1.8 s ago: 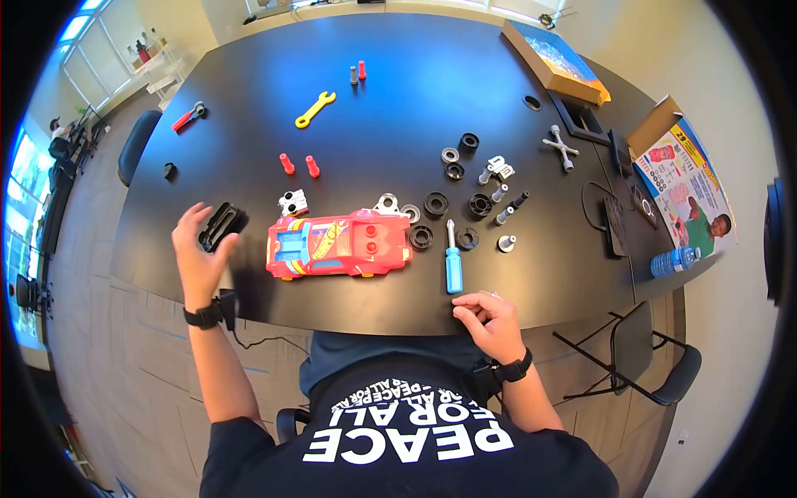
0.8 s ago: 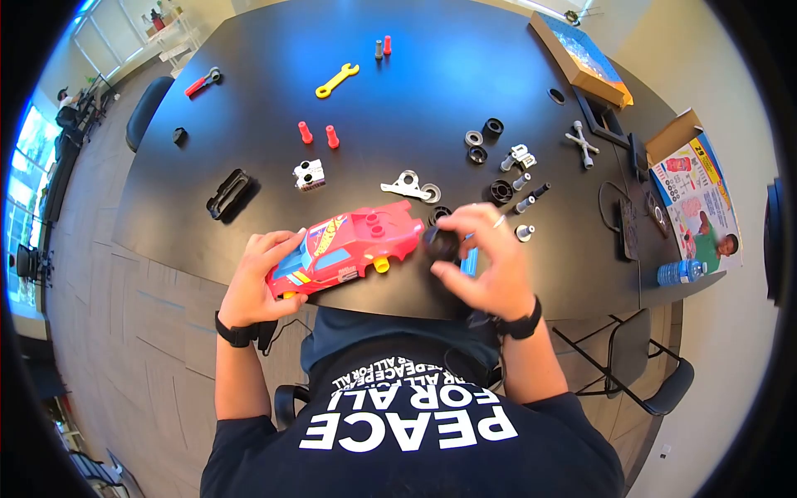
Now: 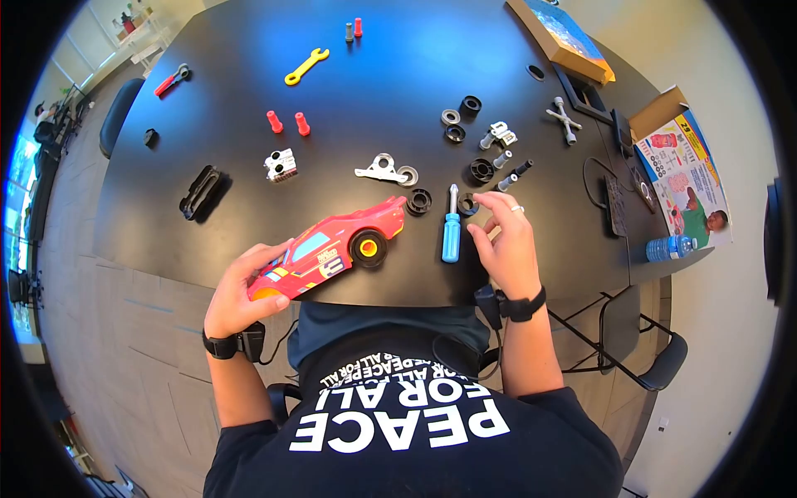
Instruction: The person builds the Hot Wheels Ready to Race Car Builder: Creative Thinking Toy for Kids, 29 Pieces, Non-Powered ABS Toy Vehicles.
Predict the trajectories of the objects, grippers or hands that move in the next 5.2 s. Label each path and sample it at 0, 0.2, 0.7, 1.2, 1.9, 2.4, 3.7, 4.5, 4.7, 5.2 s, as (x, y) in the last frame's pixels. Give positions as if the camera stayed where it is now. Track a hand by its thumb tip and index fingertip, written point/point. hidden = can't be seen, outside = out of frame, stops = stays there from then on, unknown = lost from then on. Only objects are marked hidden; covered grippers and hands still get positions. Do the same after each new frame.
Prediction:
red toy car body: (327, 250) (332, 254) (331, 253) (326, 252) (324, 254) (328, 253) (331, 241) (344, 257) (340, 256) (336, 254)
blue-handled toy screwdriver: (452, 227) (452, 227) (452, 227) (452, 227) (452, 227) (452, 227) (452, 227) (452, 227) (451, 227) (449, 243)
black toy wheel: (367, 248) (372, 255) (370, 254) (368, 255) (368, 257) (369, 255) (371, 234) (391, 248) (387, 243) (384, 239)
black wheel rim ring: (467, 204) (468, 205) (448, 233) (370, 256) (364, 258) (371, 256) (374, 235) (393, 248) (390, 244) (388, 239)
black toy bolt: (523, 168) (523, 168) (523, 168) (523, 168) (523, 168) (523, 168) (488, 205) (399, 249) (395, 245) (392, 240)
left hand: (290, 301)/(292, 241) (287, 297)/(297, 236) (276, 288)/(294, 238) (276, 288)/(293, 237) (278, 290)/(293, 239) (275, 289)/(293, 237) (284, 280)/(291, 232) (318, 309)/(294, 251) stops
right hand: (472, 224)/(475, 193) (467, 217)/(469, 187) (448, 255)/(453, 207) (395, 268)/(366, 225) (383, 271)/(356, 238) (448, 218)/(451, 194) (502, 218)/(488, 202) (422, 235)/(439, 242) (443, 240)/(462, 218) (464, 250)/(465, 235)

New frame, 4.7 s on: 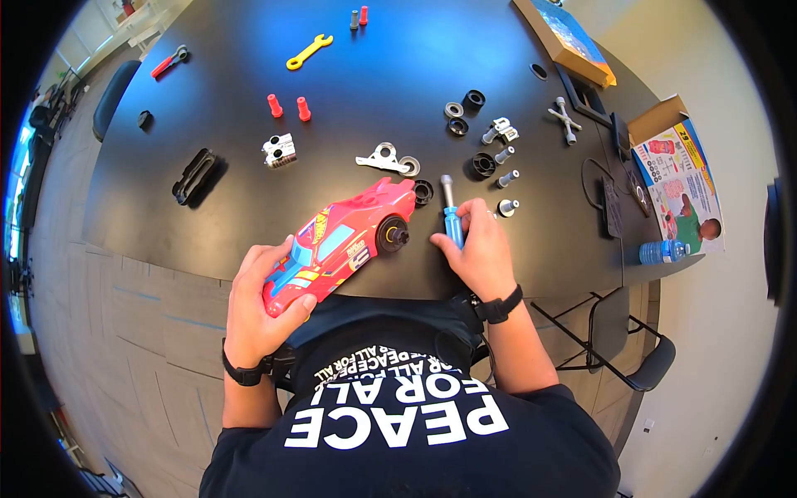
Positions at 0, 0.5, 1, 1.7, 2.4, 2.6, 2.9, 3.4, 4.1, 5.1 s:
red toy car body: (340, 245) (336, 243) (340, 242) (340, 242) (341, 243) (342, 243) (324, 237) (326, 229) (357, 229) (330, 237)
blue-handled toy screwdriver: (452, 219) (454, 235) (455, 247) (451, 245) (447, 251) (442, 253) (462, 229) (454, 218) (381, 302) (451, 190)
black toy wheel: (390, 233) (387, 228) (392, 227) (392, 228) (392, 229) (391, 229) (373, 214) (357, 195) (394, 187) (368, 199)
black wheel rim ring: (392, 234) (391, 228) (394, 227) (394, 228) (395, 229) (394, 229) (376, 214) (359, 194) (396, 186) (369, 199)
black toy bolt: (398, 235) (398, 229) (399, 230) (397, 227) (398, 229) (397, 229) (381, 215) (361, 194) (393, 185) (371, 198)
black toy wheel: (422, 192) (422, 192) (422, 192) (422, 192) (422, 192) (422, 192) (422, 192) (415, 215) (326, 302) (298, 304)
right hand: (443, 233)/(463, 211) (468, 243)/(471, 228) (456, 252)/(476, 204) (451, 255)/(480, 195) (442, 252)/(462, 204) (439, 260)/(445, 235) (434, 242)/(447, 219) (415, 232)/(413, 196) (352, 307)/(335, 268) (436, 185)/(437, 162)

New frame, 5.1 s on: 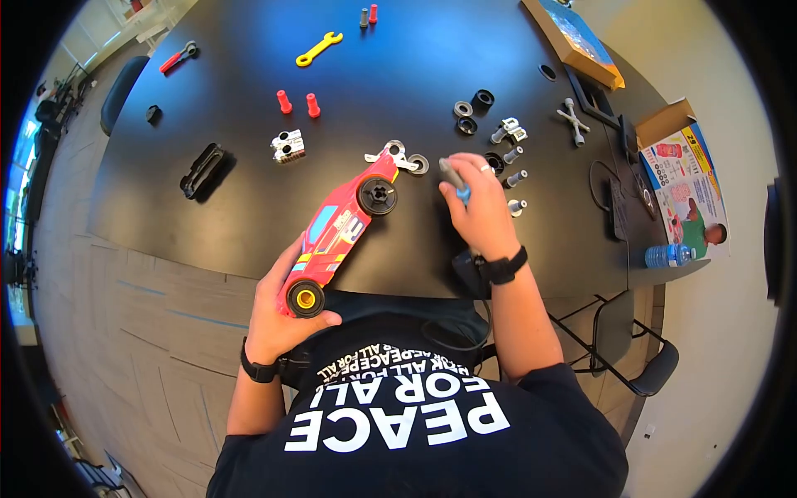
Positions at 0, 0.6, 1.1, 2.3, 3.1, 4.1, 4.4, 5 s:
red toy car body: (337, 233) (318, 234) (343, 230) (349, 221) (349, 212) (364, 214) (351, 209) (358, 212)
blue-handled toy screwdriver: (460, 188) (443, 156) (476, 170) (384, 280) (523, 238) (428, 274) (453, 259) (438, 283)
black toy wheel: (376, 195) (356, 195) (388, 192) (393, 184) (390, 173) (407, 176) (392, 170) (399, 178)
black wheel rim ring: (377, 195) (358, 195) (390, 191) (396, 184) (392, 172) (410, 176) (396, 170) (402, 178)
black toy bolt: (380, 194) (361, 192) (395, 187) (401, 181) (396, 169) (415, 176) (402, 169) (406, 177)
black toy wheel: (305, 298) (285, 299) (311, 289) (329, 289) (330, 276) (360, 279) (360, 271) (370, 276)
gray wheel rim ring: (417, 164) (426, 161) (438, 172) (331, 289) (332, 276) (366, 278) (366, 271) (377, 276)
gray toy bolt: (516, 179) (516, 179) (516, 179) (516, 179) (516, 179) (378, 286) (375, 271) (381, 278)
left hand: (344, 319)/(305, 233) (326, 320)/(287, 234) (351, 314)/(310, 223) (357, 297)/(309, 213) (368, 291)/(312, 209) (378, 281)/(320, 203) (342, 257)/(305, 195) (346, 262)/(312, 197)
right hand: (444, 183)/(446, 160) (429, 168)/(428, 149) (443, 168)/(446, 156) (340, 303)/(338, 267) (506, 229)/(515, 201) (386, 282)/(370, 268) (430, 271)/(428, 243) (443, 291)/(425, 256)

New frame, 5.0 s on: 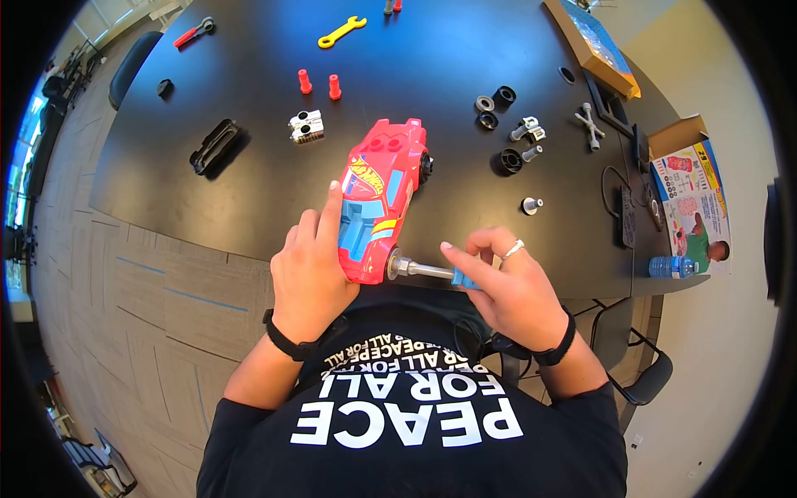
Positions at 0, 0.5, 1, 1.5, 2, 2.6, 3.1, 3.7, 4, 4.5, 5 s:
red toy car body: (379, 198) (378, 198) (378, 198) (379, 199) (378, 200) (437, 222) (397, 262) (365, 224) (367, 221) (387, 210) (379, 218)
blue-handled toy screwdriver: (458, 275) (462, 272) (460, 271) (458, 275) (451, 280) (502, 255) (470, 296) (506, 158) (499, 164) (453, 254) (494, 213)
black toy wheel: (423, 167) (422, 165) (422, 167) (422, 167) (422, 169) (485, 188) hidden hidden hidden hidden hidden
black wheel rim ring: (426, 167) (425, 165) (425, 166) (424, 166) (424, 169) (481, 181) hidden hidden hidden hidden hidden
black toy bolt: (431, 166) (430, 163) (429, 163) (428, 163) (429, 166) (476, 172) hidden hidden hidden hidden hidden
black toy wheel: (391, 264) (393, 263) (392, 264) (393, 264) (393, 266) (333, 294) hidden hidden hidden hidden hidden
gray wheel rim ring: (395, 264) (396, 263) (396, 264) (396, 264) (395, 266) (324, 291) hidden hidden hidden hidden hidden
gray toy bolt: (402, 266) (402, 264) (401, 264) (399, 264) (399, 266) (317, 289) hidden hidden hidden hidden hidden
black toy wheel: (509, 161) (509, 161) (509, 161) (509, 161) (509, 161) (509, 161) (509, 161) (493, 159) (484, 159) (394, 252) (365, 258)
left hand: (362, 249)/(333, 179) (364, 249)/(333, 180) (360, 250)/(332, 180) (361, 251)/(332, 182) (358, 252)/(333, 182) (379, 320)/(389, 252) (382, 305)/(353, 212) (330, 281)/(312, 226) (335, 272)/(324, 228) (377, 272)/(352, 224) (373, 288)/(339, 229)
right hand: (461, 284)/(447, 247) (465, 284)/(482, 218) (453, 286)/(478, 217) (456, 282)/(473, 226) (443, 295)/(449, 261) (480, 267)/(470, 211) (443, 281)/(442, 236) (500, 169)/(504, 137) (484, 178)/(490, 147) (392, 279)/(402, 226) (442, 210)/(454, 180)

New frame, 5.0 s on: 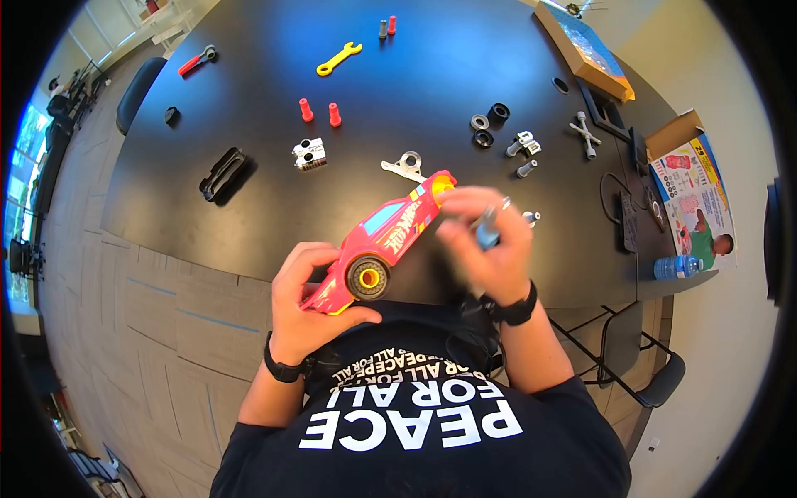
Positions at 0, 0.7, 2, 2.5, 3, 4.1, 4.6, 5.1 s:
red toy car body: (380, 240) (358, 243) (372, 246) (373, 250) (373, 250) (362, 241) stops
blue-handled toy screwdriver: (487, 230) (489, 144) (410, 295) (397, 287) (402, 292) (491, 164) (496, 145) (493, 148)
black toy wheel: (367, 278) (343, 278) (358, 283) (364, 290) (363, 290) (342, 281) (344, 279) (349, 283)
black wheel rim ring: (483, 138) (480, 149) (376, 299) (367, 293) (367, 291) (344, 283) (347, 282) (353, 285)
gray toy bolt: (513, 148) (513, 148) (513, 148) (513, 148) (513, 148) hidden hidden (484, 154)
left hand: (377, 306)/(343, 252) (356, 302)/(318, 254) (372, 305)/(340, 257) (377, 309)/(346, 260) (378, 307)/(345, 260) (355, 308)/(319, 255) stops
right hand: (437, 231)/(448, 201) (478, 145)/(485, 138) (387, 291)/(367, 269) (381, 284)/(366, 272) (373, 303)/(366, 278) (476, 163)/(512, 134) (484, 143)/(501, 133) (482, 150)/(487, 136)

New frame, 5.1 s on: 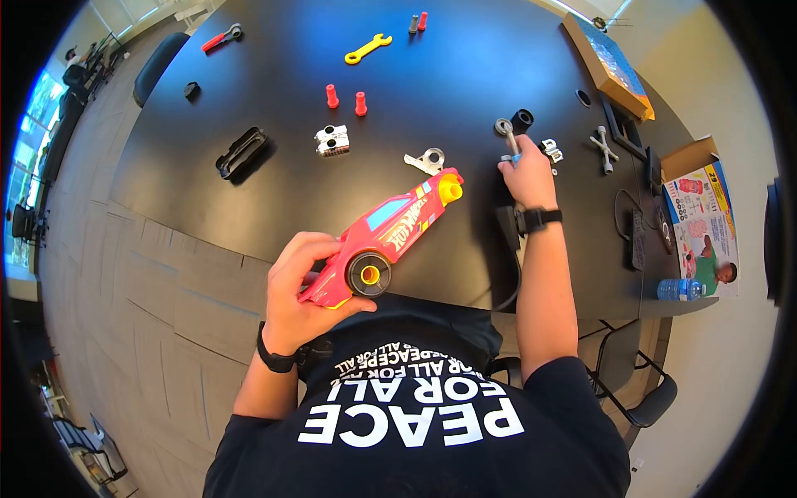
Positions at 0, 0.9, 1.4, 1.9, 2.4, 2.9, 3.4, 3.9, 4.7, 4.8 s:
red toy car body: (384, 235) (396, 239) (412, 243) (417, 244) (416, 244) (413, 244) (412, 243) (408, 243) stops
blue-handled toy screwdriver: (516, 153) (493, 295) (495, 302) (498, 304) (496, 306) (489, 310) (484, 310) (480, 347) (493, 297) (494, 297)
black toy wheel: (367, 273) (403, 281) (427, 286) (433, 288) (431, 290) (429, 288) (428, 288) (424, 288) stops
black wheel rim ring: (370, 275) (407, 281) (430, 286) (436, 289) (434, 290) (431, 288) (430, 290) (427, 290) (424, 283) (425, 284)
gray toy bolt: (507, 158) (417, 282) (438, 289) (444, 292) (440, 292) (436, 291) (434, 291) (432, 290) stops
left hand: (376, 299)/(342, 244) (392, 299)/(367, 251) (400, 297)/(390, 257) (402, 299)/(396, 259) (394, 292)/(399, 258) (400, 298)/(393, 260) (394, 293)/(397, 258) (390, 291)/(393, 258) stops
right hand: (505, 154)/(511, 141) (481, 316)/(475, 267) (501, 315)/(495, 286) (495, 314)/(511, 264) (490, 321)/(514, 250) (491, 319)/(506, 256) (487, 317)/(489, 270) (461, 351)/(466, 334) (522, 310)/(528, 304) (523, 309)/(532, 300)

